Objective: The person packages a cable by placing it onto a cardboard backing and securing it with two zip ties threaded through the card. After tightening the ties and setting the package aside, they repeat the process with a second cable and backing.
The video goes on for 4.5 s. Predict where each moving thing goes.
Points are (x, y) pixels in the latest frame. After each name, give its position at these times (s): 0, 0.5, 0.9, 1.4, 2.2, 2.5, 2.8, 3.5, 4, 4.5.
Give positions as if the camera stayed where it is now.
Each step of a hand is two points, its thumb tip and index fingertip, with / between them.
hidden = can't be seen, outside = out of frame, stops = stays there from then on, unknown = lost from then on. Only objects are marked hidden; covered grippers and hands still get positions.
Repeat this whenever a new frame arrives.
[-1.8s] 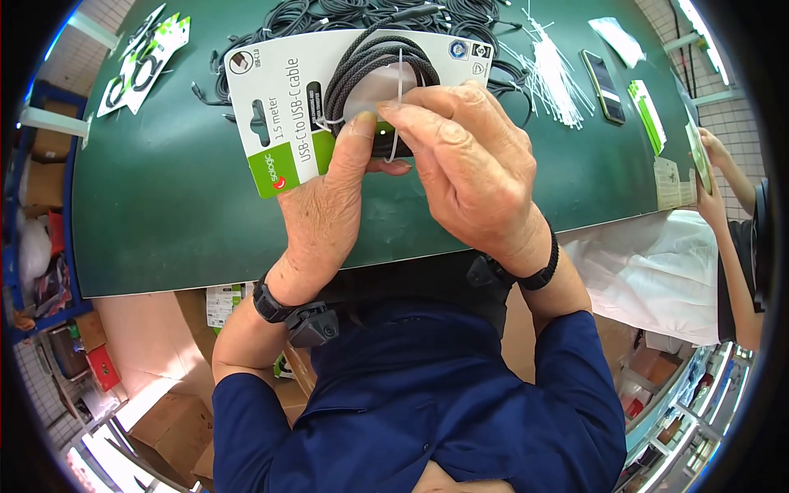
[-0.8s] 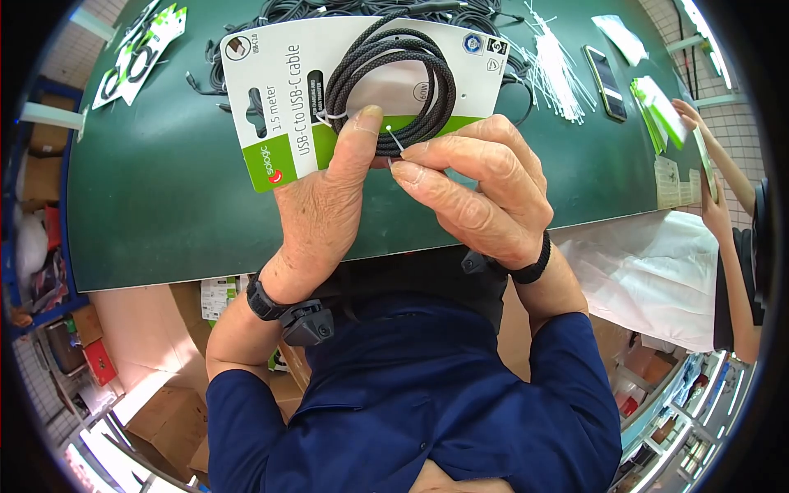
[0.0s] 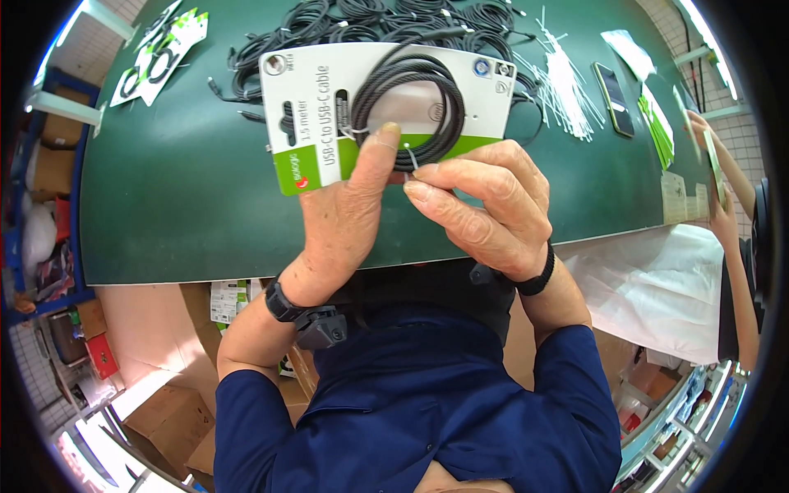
white and green cardboard backing card: (385, 113) (388, 108) (383, 106) (376, 106) (395, 143) (395, 140) (364, 156) (333, 126) (429, 138) (441, 158)
coiled black braided cable: (408, 111) (408, 107) (388, 102) (398, 102) (442, 146) (442, 152) (484, 148) (443, 189) stops
white zip tie: (412, 163) (414, 172) (398, 203) (401, 220) (429, 248) (428, 240) (378, 252) (324, 253) (340, 264) (334, 252)
left hand: (391, 127)/(371, 107) (385, 124)/(372, 104) (369, 120)/(363, 93) (375, 117)/(363, 84) (386, 164)/(395, 125) (394, 169)/(398, 132) (349, 176)/(352, 141) (306, 159)/(299, 116) (375, 165)/(375, 100) (377, 178)/(397, 145)
right hand: (425, 194)/(415, 187) (424, 198)/(415, 197) (418, 212)/(407, 220) (490, 149)/(518, 134) (453, 131)/(465, 110) (451, 130)/(460, 118) (488, 130)/(498, 120) (476, 125)/(469, 104) (470, 146)/(433, 110) (423, 209)/(405, 146)

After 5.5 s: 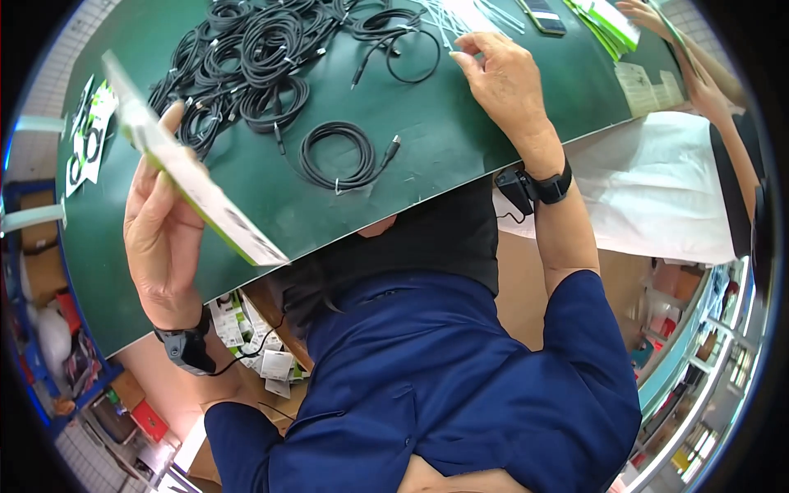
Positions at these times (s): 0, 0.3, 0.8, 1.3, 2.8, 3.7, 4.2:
white and green cardboard backing card: (191, 179) (310, 207) (212, 128) (205, 178) (264, 194) (256, 180) (253, 171)
coiled black braided cable: (338, 155) (338, 155) (338, 155) (338, 155) (246, 151) (243, 170) (250, 160)
white zip tie: (454, 52) (483, 81) stops
left hand: (173, 165)/(185, 117) (263, 169)/(274, 135) (179, 205)/(187, 174) (194, 205)/(205, 175) (277, 218)/(272, 193) (223, 174)/(244, 164) (231, 174)/(280, 178)
right hand: (463, 55)/(461, 42) (398, 158)/(382, 140) (312, 71)/(277, 47) (346, 127)/(323, 104) (288, 184)/(278, 170) (297, 198)/(268, 183) (282, 202)/(261, 185)

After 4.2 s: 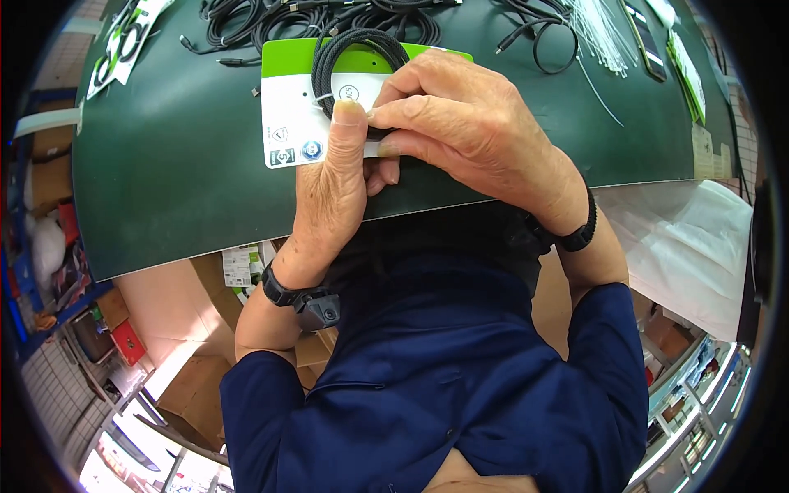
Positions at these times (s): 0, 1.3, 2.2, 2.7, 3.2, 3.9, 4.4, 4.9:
white and green cardboard backing card: (364, 99) (362, 110) (309, 120) (299, 114) (314, 137) (426, 228) (430, 240) (441, 262)
coiled black braided cable: (362, 84) (361, 93) (277, 111) (264, 117) (295, 157) (464, 266) (475, 279) (520, 315)
white zip tie: (597, 94) (597, 94) (584, 98) (576, 101) (581, 69) (507, 42) (486, 55) (541, 190)
left hand: (344, 91)/(387, 117) (333, 87)/(365, 101) (279, 117)/(264, 102) (263, 123)/(252, 107) (296, 158)/(279, 138) (390, 227)/(402, 195) (389, 233)/(410, 210) (394, 245)/(421, 233)
right hand: (390, 146)/(378, 118) (401, 142)/(382, 122) (545, 91)/(558, 74) (576, 106)/(588, 110) (564, 88)/(562, 86) (502, 49)/(494, 52) (487, 55)/(481, 47) (514, 197)/(522, 187)

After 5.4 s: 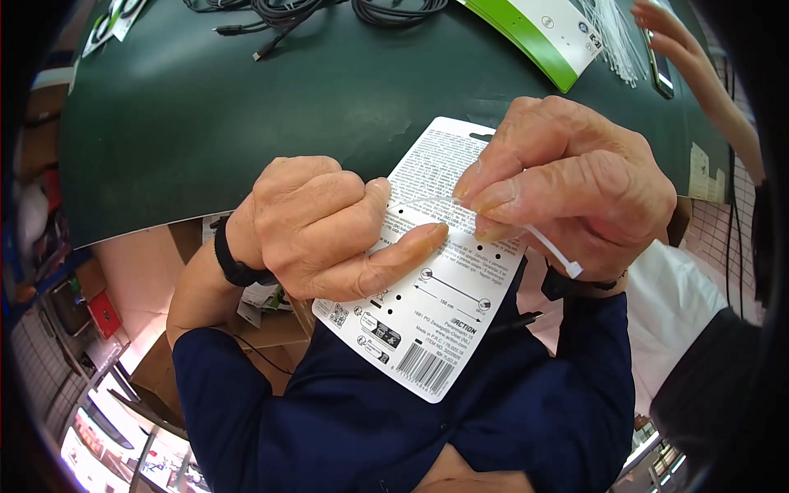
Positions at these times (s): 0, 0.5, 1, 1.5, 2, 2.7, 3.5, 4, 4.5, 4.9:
white and green cardboard backing card: (425, 265) (425, 263) (412, 249) (422, 262) (426, 267) (434, 273) (431, 257) (393, 195) outside outside
coiled black braided cable: (512, 323) (509, 321) (501, 308) (512, 325) (511, 322) (527, 333) (532, 307) (449, 218) outside outside
white zip tie: (512, 219) (499, 208) (463, 192) (469, 205) (469, 200) (485, 161) (469, 160) (402, 155) (397, 107) (393, 69)
left hand: (394, 226)/(441, 226) (396, 223)/(440, 220) (391, 218)/(424, 207) (401, 225)/(430, 219) (403, 231)/(437, 222) (411, 240)/(443, 226) (415, 229)/(441, 214) (387, 193)/(411, 160) outside outside
right hand: (486, 216)/(493, 210) (476, 210)/(480, 193) (443, 204)/(443, 174) (442, 197)/(437, 174) (439, 198)/(438, 174) (436, 178)/(451, 156) (426, 184)/(435, 162) (389, 81)/(388, 52) (417, 48)/(418, 22) (433, 33)/(440, 11)

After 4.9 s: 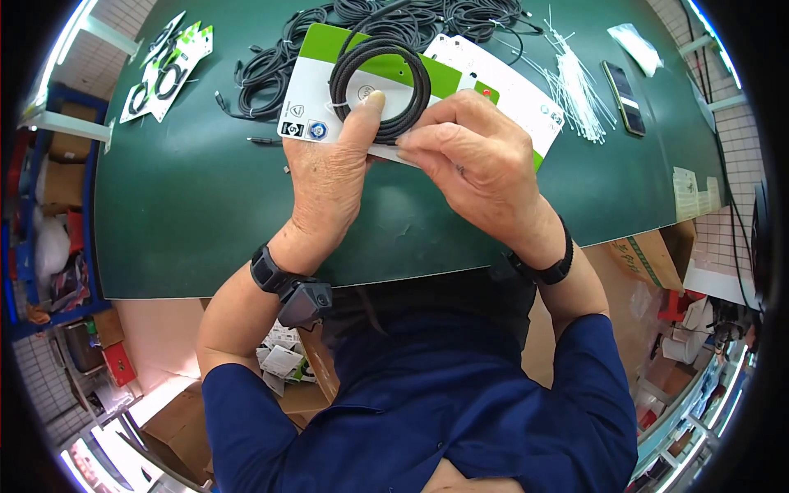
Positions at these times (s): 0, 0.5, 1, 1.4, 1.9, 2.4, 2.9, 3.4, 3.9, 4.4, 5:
white and green cardboard backing card: (388, 96) (382, 97) (385, 103) (374, 94) (376, 99) (371, 92) (363, 98) (366, 91) (354, 77) (354, 56) (377, 69)
coiled black braided cable: (380, 89) (378, 93) (375, 95) (361, 86) (358, 96) (353, 88) (354, 91) (368, 81) (353, 74) (355, 50) (374, 60)
white zip tie: (385, 189) (379, 154) (369, 165) (361, 174) (369, 201) (367, 183) (358, 192) (375, 177) (376, 180) (379, 185) (387, 151)
left hand: (378, 100)/(361, 75) (375, 103)/(358, 76) (380, 112)/(361, 86) (367, 97)/(346, 78) (363, 107)/(331, 74) (354, 108)/(325, 74) (332, 111)/(315, 84) (340, 108)/(322, 77) (332, 94)/(307, 63) (339, 76)/(316, 51) (335, 84)/(329, 63)
right hand: (412, 156)/(412, 142) (401, 161)/(399, 152) (388, 155)/(401, 148) (362, 214)/(370, 207) (394, 174)/(374, 165) (391, 147)/(374, 136) (377, 156)/(367, 145) (385, 148)/(383, 135) (374, 156)/(376, 146) (372, 161)/(376, 154) (382, 136)/(395, 128)

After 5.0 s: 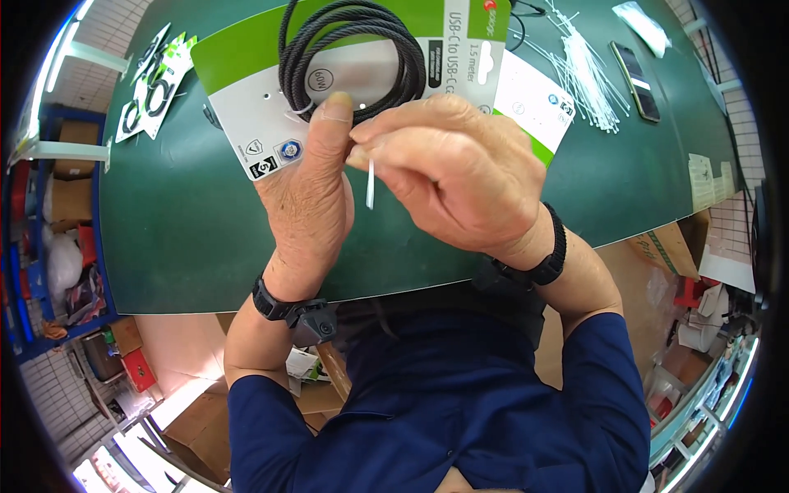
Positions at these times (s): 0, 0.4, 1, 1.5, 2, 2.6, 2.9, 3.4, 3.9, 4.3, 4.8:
white and green cardboard backing card: (357, 74) (357, 84) (357, 77) (360, 81) (352, 75) (358, 80) (355, 81) (360, 81) (377, 101) (348, 86) (390, 130)
coiled black braided cable: (353, 64) (358, 84) (361, 79) (365, 82) (362, 81) (368, 79) (364, 80) (373, 81) (377, 105) (346, 96) (385, 138)
white zip tie: (371, 173) (383, 90) (371, 157) (379, 164) (381, 169) (380, 170) (378, 178) (383, 171) (382, 176) (356, 143) (385, 197)
left hand: (310, 98)/(304, 72) (347, 103)/(325, 75) (345, 101)/(323, 73) (351, 107)/(334, 78) (344, 105)/(321, 73) (357, 115)/(339, 86) (351, 115)/(330, 85) (360, 114)/(347, 87) (355, 133)/(348, 101) (331, 122)/(305, 78) (367, 168)/(334, 94)
right hand: (366, 154)/(376, 148) (384, 106)/(380, 92) (397, 157)/(364, 154) (393, 159)/(386, 154) (394, 164)/(382, 161) (383, 141)/(381, 142) (377, 154)/(379, 152) (387, 137)/(383, 137) (398, 149)/(384, 149) (425, 106)/(423, 100) (473, 158)/(446, 117)

